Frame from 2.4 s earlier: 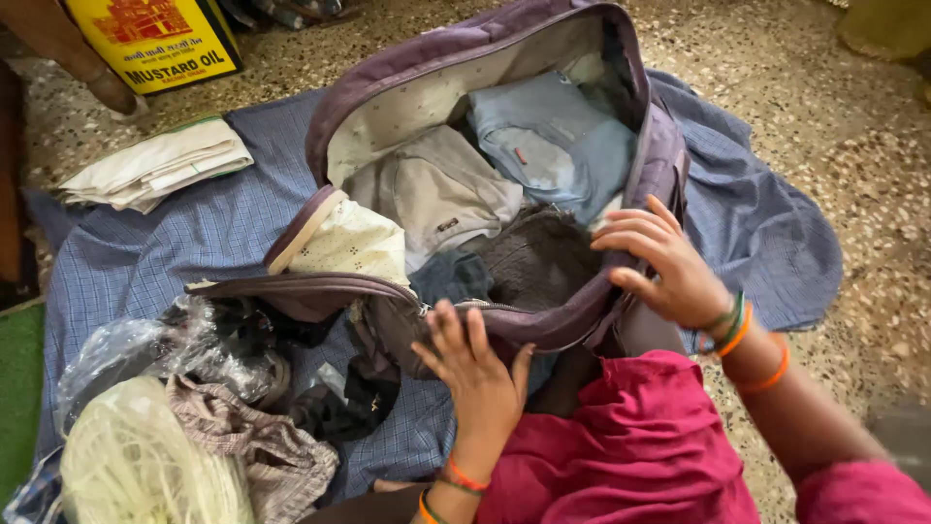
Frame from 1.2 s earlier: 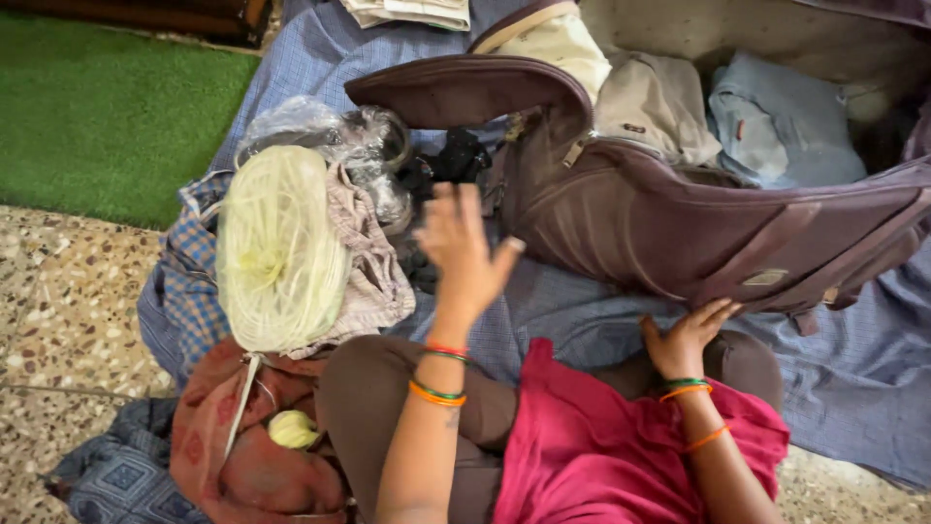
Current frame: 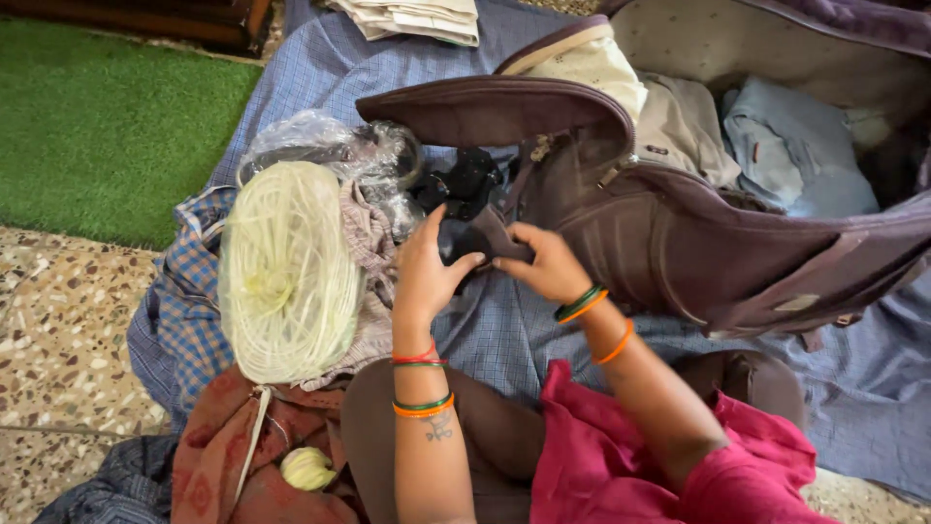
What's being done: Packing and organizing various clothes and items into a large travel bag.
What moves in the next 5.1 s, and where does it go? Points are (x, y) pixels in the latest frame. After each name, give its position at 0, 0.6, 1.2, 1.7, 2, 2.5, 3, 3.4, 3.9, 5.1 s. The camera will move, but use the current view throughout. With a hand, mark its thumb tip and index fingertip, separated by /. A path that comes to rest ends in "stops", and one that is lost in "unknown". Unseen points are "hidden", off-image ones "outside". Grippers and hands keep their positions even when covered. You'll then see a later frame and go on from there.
black sock with grey cuff: (477, 242) (496, 261) (372, 228) (381, 226) (397, 221) (436, 241) (447, 212) (446, 195) (451, 200) (334, 213)
black sock with coloured dots: (441, 189) (441, 189) (453, 202) (458, 207) (475, 228) (543, 245) (480, 274) (485, 255) (466, 255) (394, 239)
left hand: (479, 255)/(441, 206) (486, 241)/(486, 231) (346, 234)/(356, 219) (357, 228)/(371, 219) (373, 227)/(385, 208) (395, 242)/(424, 235) (446, 261)/(444, 227) (452, 234)/(458, 214) (451, 236)/(444, 212) (372, 223)/(366, 215)
right hand: (499, 265)/(500, 249) (514, 237)/(504, 219) (470, 220)/(470, 189) (466, 226)/(461, 210) (503, 228)/(500, 215) (558, 231)/(550, 219) (477, 229)/(474, 216) (490, 206)/(488, 191) (482, 251)/(475, 214) (483, 289)/(476, 278)

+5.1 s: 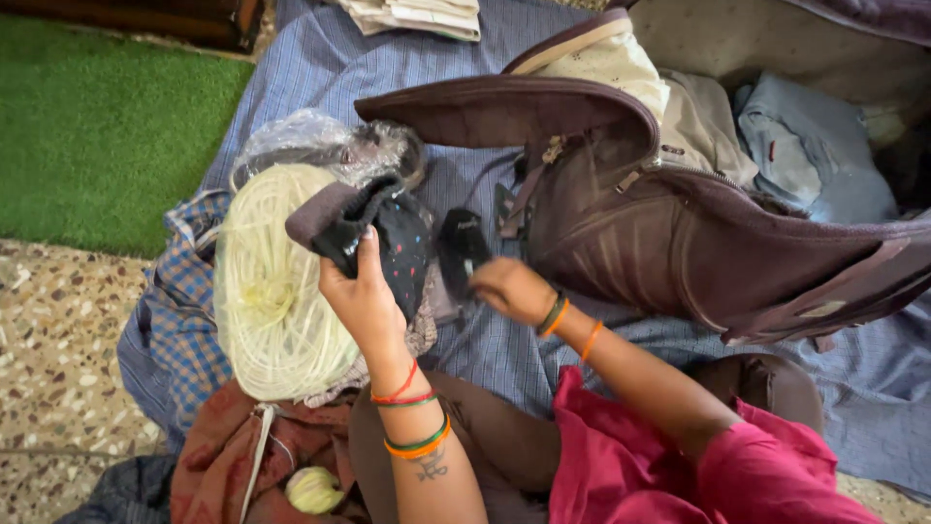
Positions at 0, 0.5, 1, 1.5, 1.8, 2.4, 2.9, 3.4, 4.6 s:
black sock with grey cuff: (326, 218) (342, 205) (353, 192) (419, 191) (457, 198) (504, 208) (499, 215) (549, 223) (619, 335)
black sock with coloured dots: (390, 245) (403, 240) (427, 246) (469, 251) (503, 265) (513, 234) (503, 277) (536, 273) hidden
black sock with white logo: (463, 250) (470, 286) (521, 257) (635, 253) (627, 262) (531, 302) (533, 319) (566, 294) hidden
left hand: (366, 230)/(360, 221) (379, 226)/(377, 215) (364, 225)/(377, 199) (425, 220)/(439, 208) (467, 229)/(475, 223) (500, 248)/(514, 246) (484, 247)/(514, 242) (548, 310)/(531, 220) (578, 286)/(602, 284)
right hand: (483, 294)/(475, 282) (465, 248)/(480, 232) (519, 260)/(514, 236) (658, 268)/(648, 238) (634, 274)/(630, 247) (536, 295)/(535, 264) (531, 283)/(578, 215) (573, 267)/(571, 235) (651, 370)/(636, 346)

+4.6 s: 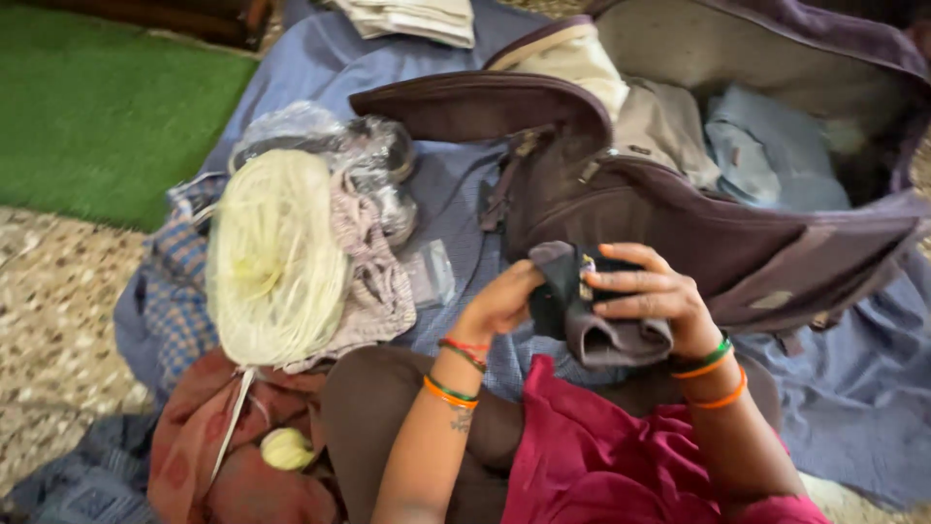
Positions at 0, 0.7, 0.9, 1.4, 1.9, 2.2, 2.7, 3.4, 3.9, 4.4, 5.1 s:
purple travel bag: (713, 182) (713, 182) (713, 182) (713, 182) (699, 186) (649, 182) (623, 176) (611, 171) (615, 164) (620, 160) (629, 160)
black sock with grey cuff: (589, 306) (569, 295) (573, 287) (682, 333) outside (930, 372) outside (728, 296) (734, 312) (725, 323) (727, 330)
left hand: (557, 265)/(579, 264) (569, 271)/(576, 258) (560, 265)/(563, 244) (675, 333)/(689, 242) (699, 331)/(712, 298) (690, 318)/(700, 311) (707, 322)/(715, 317) (697, 330)/(699, 329) (689, 335)/(693, 336) (697, 336)/(700, 332) (684, 342)/(698, 333)
right hand: (611, 329)/(599, 308) (599, 333)/(564, 316) (629, 367)/(647, 286) (698, 358)/(705, 284) outside/(907, 350) (918, 379)/(903, 357) (848, 196)/(881, 143) (768, 293)/(720, 273) (775, 315)/(735, 271) (743, 321)/(722, 267) (734, 329)/(729, 291)

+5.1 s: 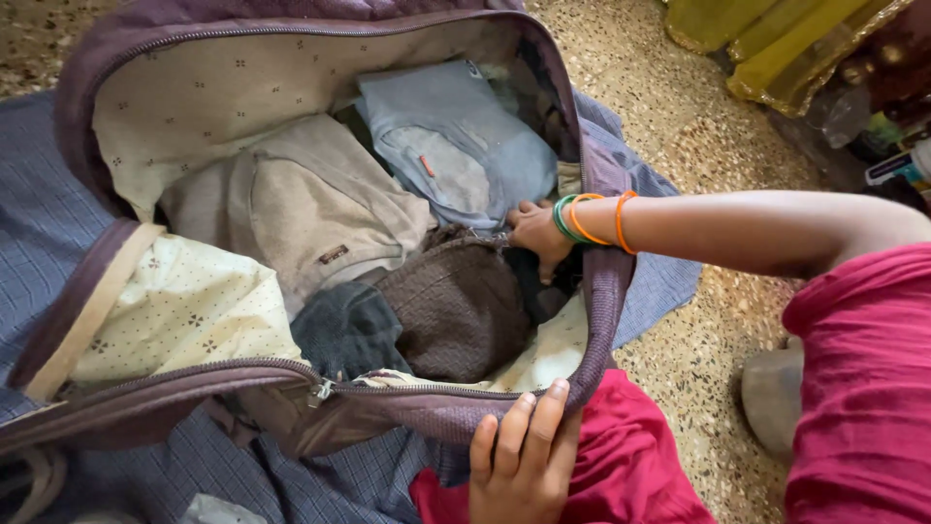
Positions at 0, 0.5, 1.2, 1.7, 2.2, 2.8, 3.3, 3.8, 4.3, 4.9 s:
purple travel bag: (342, 233) (342, 229) (340, 249) (322, 251) (318, 251) (304, 254) (291, 252) (276, 259) stops
black sock with grey cuff: (541, 284) (543, 260) (558, 402) (591, 405) (587, 405) (581, 402) (587, 403) (593, 403) (589, 404) (585, 409)
black sock with coloured dots: hidden hidden (634, 411) (656, 416) (651, 420) (642, 415) (637, 407) (633, 412) (631, 415) (641, 415)
brown knitted cloth: (458, 309) (458, 309) (458, 309) (471, 327) (460, 326) (459, 337) (489, 297) (489, 306) (496, 293) (484, 311)
left hand: (568, 423)/(569, 398) (571, 431)/(572, 417) (550, 495)/(531, 435) (549, 454)/(554, 436) (544, 451)/(548, 435) (540, 445)/(545, 433) (535, 443)/(544, 433) (528, 441)/(540, 447) (529, 444)/(536, 429) (532, 458)/(542, 443)
right hand: (546, 282)/(516, 246) (571, 247)/(534, 221) (453, 296)/(409, 254) (500, 326)/(471, 290) (498, 342)/(440, 288) (517, 338)/(475, 302) (528, 270)/(491, 253) (529, 263)/(497, 250) (520, 267)/(484, 240) (521, 287)/(495, 290)

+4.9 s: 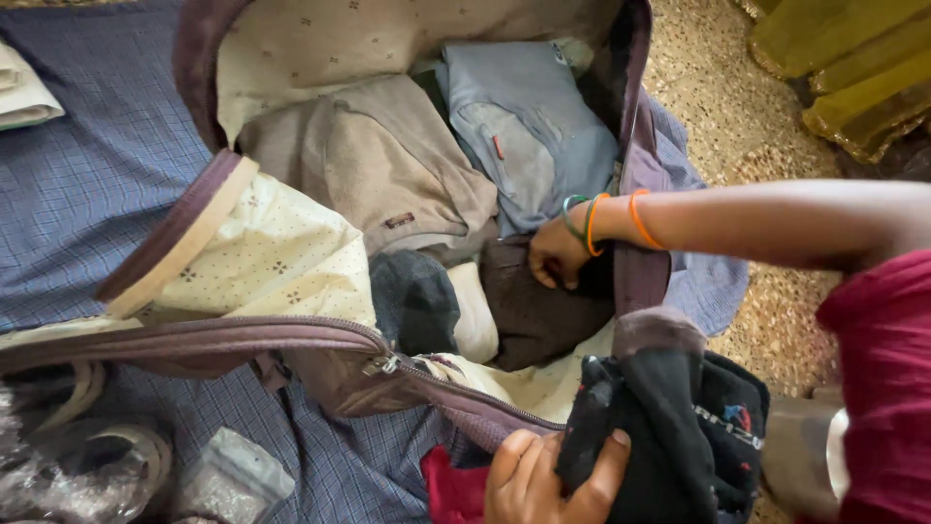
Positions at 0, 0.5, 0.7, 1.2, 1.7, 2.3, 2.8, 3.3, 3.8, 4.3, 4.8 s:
purple travel bag: (415, 211) (453, 211) (480, 231) (467, 217) (494, 219) (776, 293) (735, 265) (589, 216) (518, 214) (506, 214) (525, 212)
black sock with grey cuff: (652, 415) (602, 407) (612, 323) (510, 314) (504, 317) (504, 317) hidden hidden hidden hidden hidden
brown knitted cloth: (541, 303) (598, 306) (598, 306) (598, 306) (598, 306) (598, 306) hidden hidden hidden hidden hidden
left hand: (603, 447)/(621, 435) (605, 456)/(558, 412) (645, 481)/(557, 428) (640, 471)/(619, 445) (637, 465)/(625, 440) (672, 464)/(672, 438) (612, 302)/(622, 268) (512, 483)/(478, 469) outside outside outside
right hand: (581, 289)/(553, 285) outside/(589, 436) (668, 362)/(578, 294) (512, 304)/(484, 290) (525, 282)/(522, 224) (656, 269)/(662, 261) (763, 273)/(786, 242) (625, 341)/(666, 309) (606, 314)/(639, 289) stops

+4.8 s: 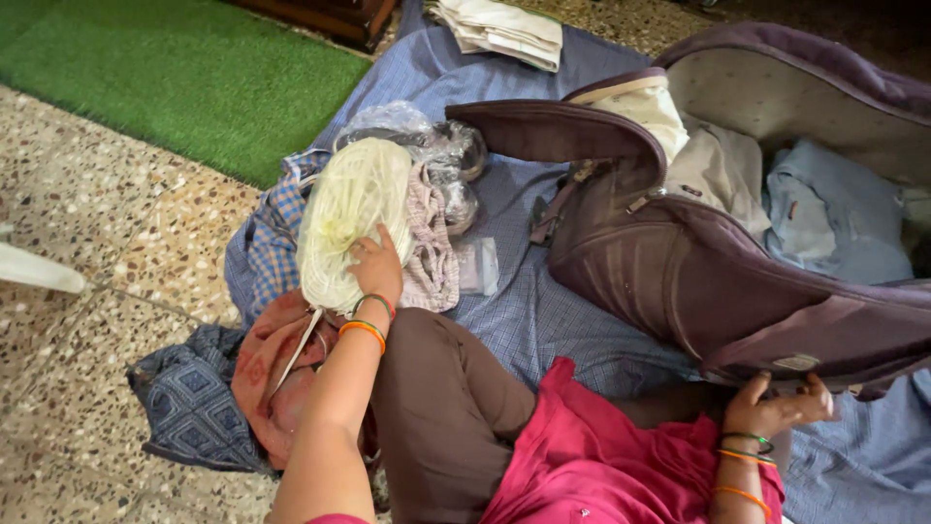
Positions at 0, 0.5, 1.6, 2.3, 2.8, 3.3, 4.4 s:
purple travel bag: (756, 226) (786, 238) outside outside outside outside (836, 211)
white cable coil in plastic bag: (354, 223) (356, 212) (604, 252) (712, 308) (708, 285) hidden (868, 266)
left hand: (381, 250)/(375, 223) (378, 256)/(355, 236) (492, 404)/(472, 299) (612, 459)/(595, 371) (590, 399)/(578, 346) unknown
right hand: (761, 372)/(813, 376) (766, 383)/(806, 386) (809, 484)/(775, 351) (725, 420)/(722, 363) (740, 400)/(725, 344) outside outside

